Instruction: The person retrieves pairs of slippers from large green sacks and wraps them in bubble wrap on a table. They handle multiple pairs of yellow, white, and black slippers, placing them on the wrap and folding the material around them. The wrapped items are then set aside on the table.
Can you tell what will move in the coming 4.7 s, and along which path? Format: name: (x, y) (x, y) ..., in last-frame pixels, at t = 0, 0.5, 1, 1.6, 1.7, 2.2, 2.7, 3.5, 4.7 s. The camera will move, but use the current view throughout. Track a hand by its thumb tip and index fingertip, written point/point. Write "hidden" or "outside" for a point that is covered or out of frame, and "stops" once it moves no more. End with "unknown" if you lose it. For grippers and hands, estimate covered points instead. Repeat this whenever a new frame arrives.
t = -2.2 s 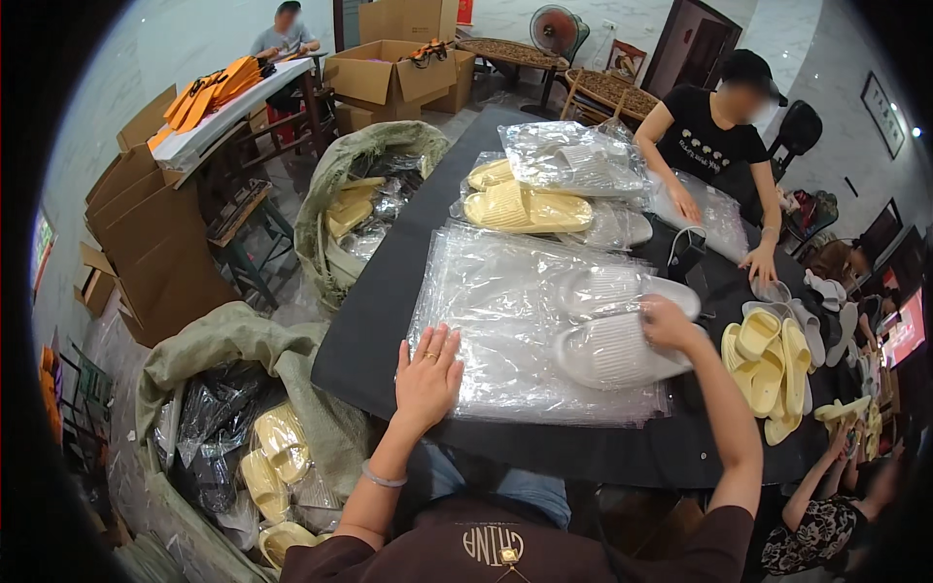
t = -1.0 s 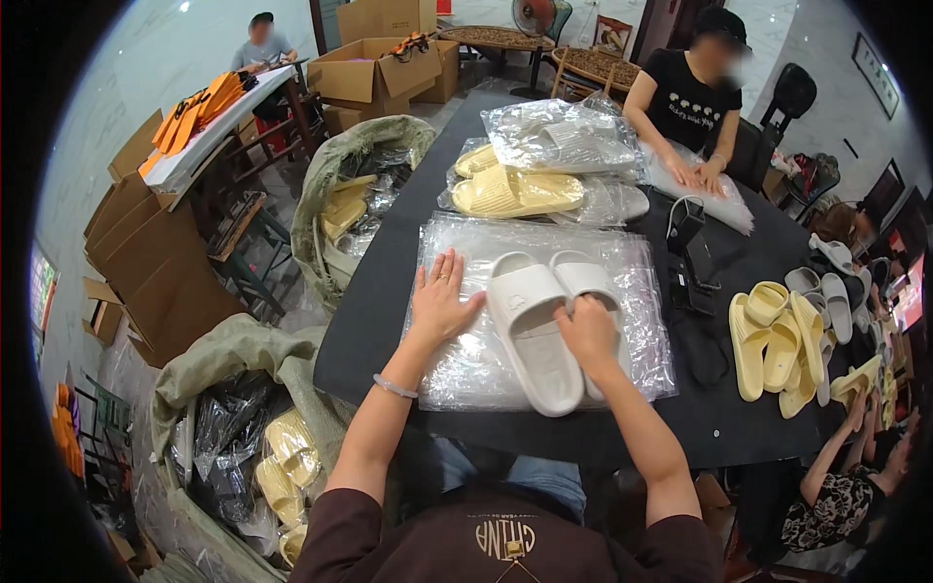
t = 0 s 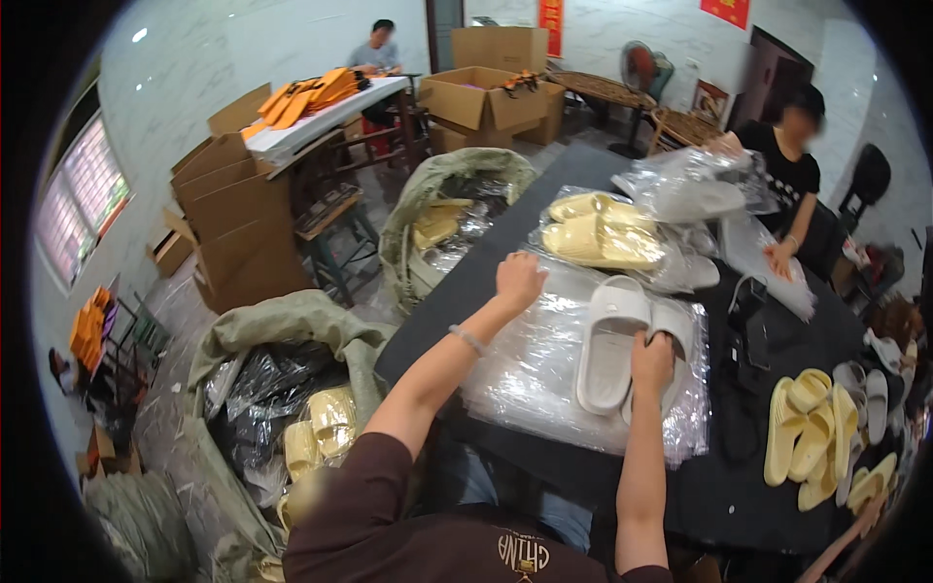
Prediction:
pair of light gray slippers: (633, 338) (629, 339) (631, 338) (628, 342) (629, 340) (629, 340) (627, 342) (628, 347) (555, 369)
clear plastic bag: (576, 357) (569, 352) (573, 353) (593, 338) stops
left hand: (544, 278)/(536, 259) (542, 276)/(533, 261) (544, 253)/(538, 254) (511, 367)/(512, 329) (507, 372)/(518, 347) (522, 378)/(528, 350) (530, 393)/(515, 356) (523, 396)/(512, 357) (518, 398)/(511, 365)
right hand: (639, 332)/(652, 337) (640, 332)/(655, 334) (641, 333)/(654, 336) (640, 333)/(653, 336) (641, 333)/(653, 337) (636, 334)/(654, 335) (636, 337)/(653, 338) (629, 338)/(646, 338) (559, 369)/(573, 364)

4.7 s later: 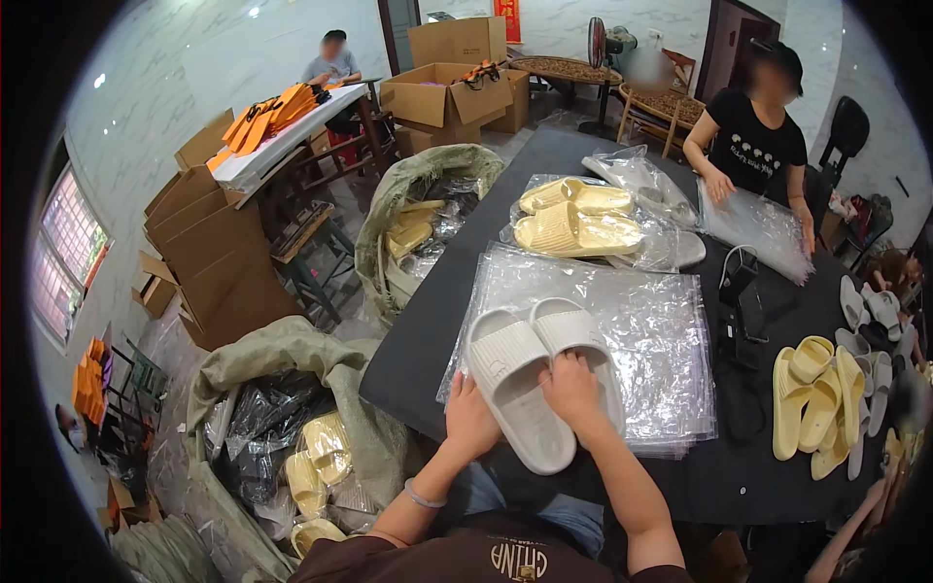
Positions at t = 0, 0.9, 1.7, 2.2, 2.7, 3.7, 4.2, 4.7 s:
pair of light gray slippers: (542, 372) (562, 376) (647, 342) (630, 356) (583, 360) (643, 355) (661, 346) (844, 350)
left hand: (508, 405)/(497, 372) (511, 404)/(491, 366) (518, 402)/(496, 366) (517, 402)/(495, 365) (518, 403)/(496, 365) (541, 307)/(529, 275) (531, 304)/(515, 274) (532, 303)/(516, 275)
right hand: (546, 371)/(560, 363) (571, 379)/(584, 374) (646, 347)/(658, 348) (632, 355)/(645, 354) (596, 364)/(608, 359) (651, 348)/(666, 347) (680, 344)/(693, 346) (846, 320)/(855, 310)

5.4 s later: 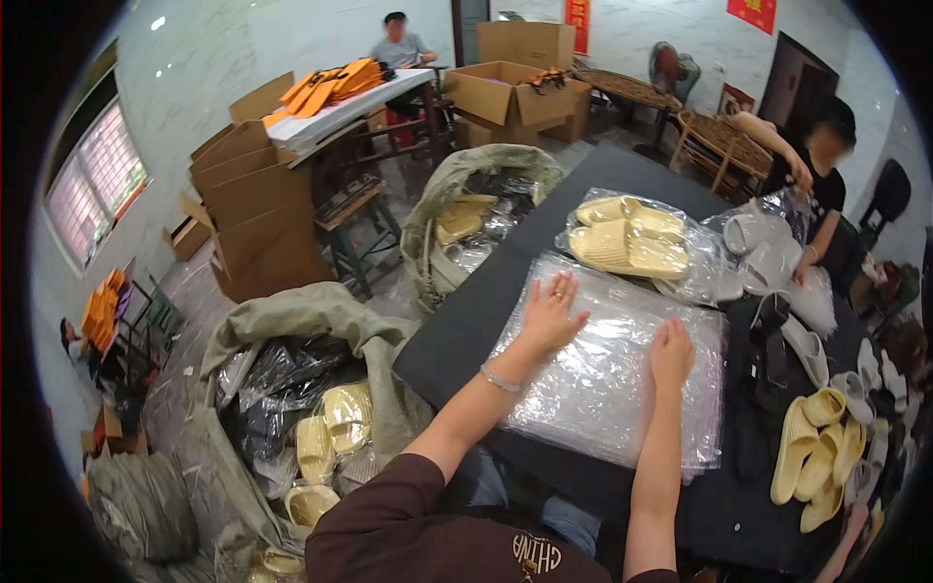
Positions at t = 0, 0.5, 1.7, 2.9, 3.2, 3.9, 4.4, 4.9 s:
pair of black slippers: hidden (276, 390) (301, 368) (447, 332) (521, 312) (607, 356) (611, 368) (611, 368)
clear plastic bag: hidden (276, 390) (301, 368) (452, 286) (528, 313) (613, 359) (629, 378) (629, 378)
left hand: (586, 314)/(572, 279) (515, 356)/(507, 331) (280, 363)/(276, 364) (570, 264)/(572, 257) (477, 298)/(501, 284) (585, 434)/(588, 420) stops
right hand: (663, 330)/(670, 322) (675, 329)/(686, 323) (708, 319)/(711, 303) (702, 320)/(693, 304) (709, 317)/(701, 305) (811, 345)/(814, 378) (792, 379)/(791, 352) (821, 409)/(828, 383)

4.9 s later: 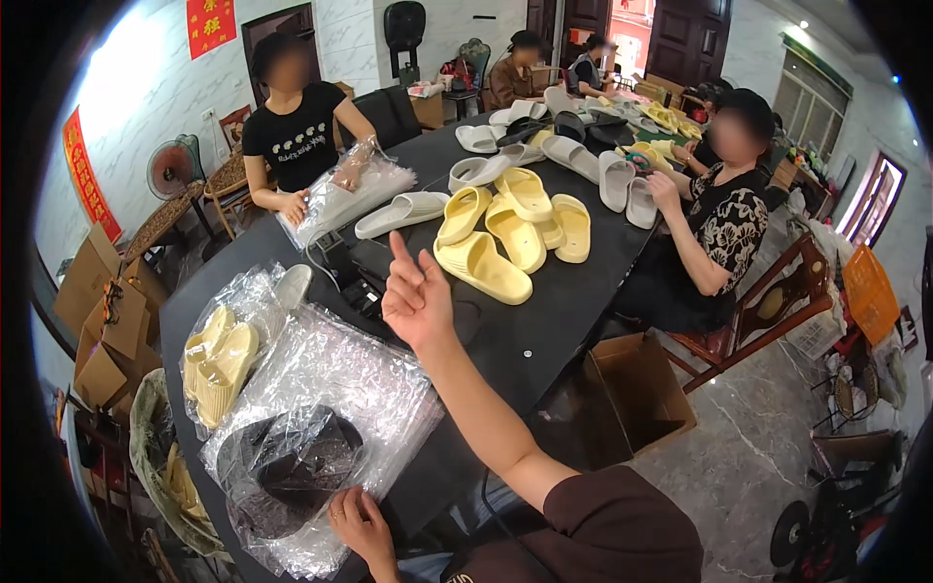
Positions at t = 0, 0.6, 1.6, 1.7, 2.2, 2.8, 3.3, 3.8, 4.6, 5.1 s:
pair of black slippers: (292, 469) (292, 469) (292, 469) (296, 445) (283, 453) (292, 457) (390, 302) (236, 480) (330, 411) (300, 434)
clear plastic bag: (309, 452) (309, 452) (306, 449) (305, 432) (306, 443) (309, 438) (311, 432) (346, 406) (321, 432) (321, 432)
left hand: (363, 497)/(357, 492) (235, 535)/(224, 534) (237, 529)/(251, 530) (239, 524)/(252, 525) (237, 500)/(253, 512) (228, 464)/(240, 480) (233, 470)/(239, 486) (277, 457)/(254, 439) (268, 458)/(231, 448) (264, 461)/(239, 448)
right hand: (421, 248)/(394, 236) (318, 381)/(324, 379) (325, 375)/(324, 366) (321, 346)/(322, 345) (354, 364)/(349, 353) (309, 443)/(294, 437) (400, 272)/(390, 270) (249, 416)/(236, 397) (335, 394)/(339, 383) (298, 422)/(300, 410)

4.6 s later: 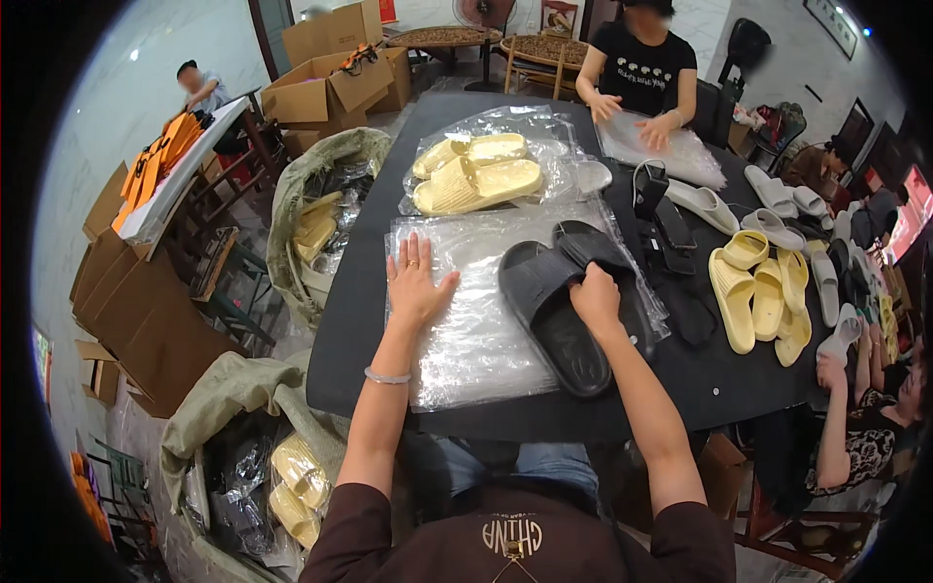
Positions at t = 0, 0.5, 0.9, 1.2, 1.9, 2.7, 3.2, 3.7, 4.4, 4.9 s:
pair of black slippers: (571, 294) (529, 286) (568, 290) (568, 289) (586, 295) (576, 289) (576, 291) (568, 286) (514, 298) (532, 304)
left hand: (452, 274)/(424, 239) (443, 273)/(429, 244) (438, 266)/(428, 242) (435, 270)/(429, 250) (427, 267)/(423, 247) unknown
right hand: (571, 284)/(581, 279) (515, 274)/(526, 267) (536, 280)/(568, 257) (541, 277)/(566, 259) (544, 268)/(567, 253) (537, 277)/(558, 259) (540, 277)/(562, 259) (555, 279)/(570, 268) (540, 297)/(546, 271) (540, 301)/(553, 281)

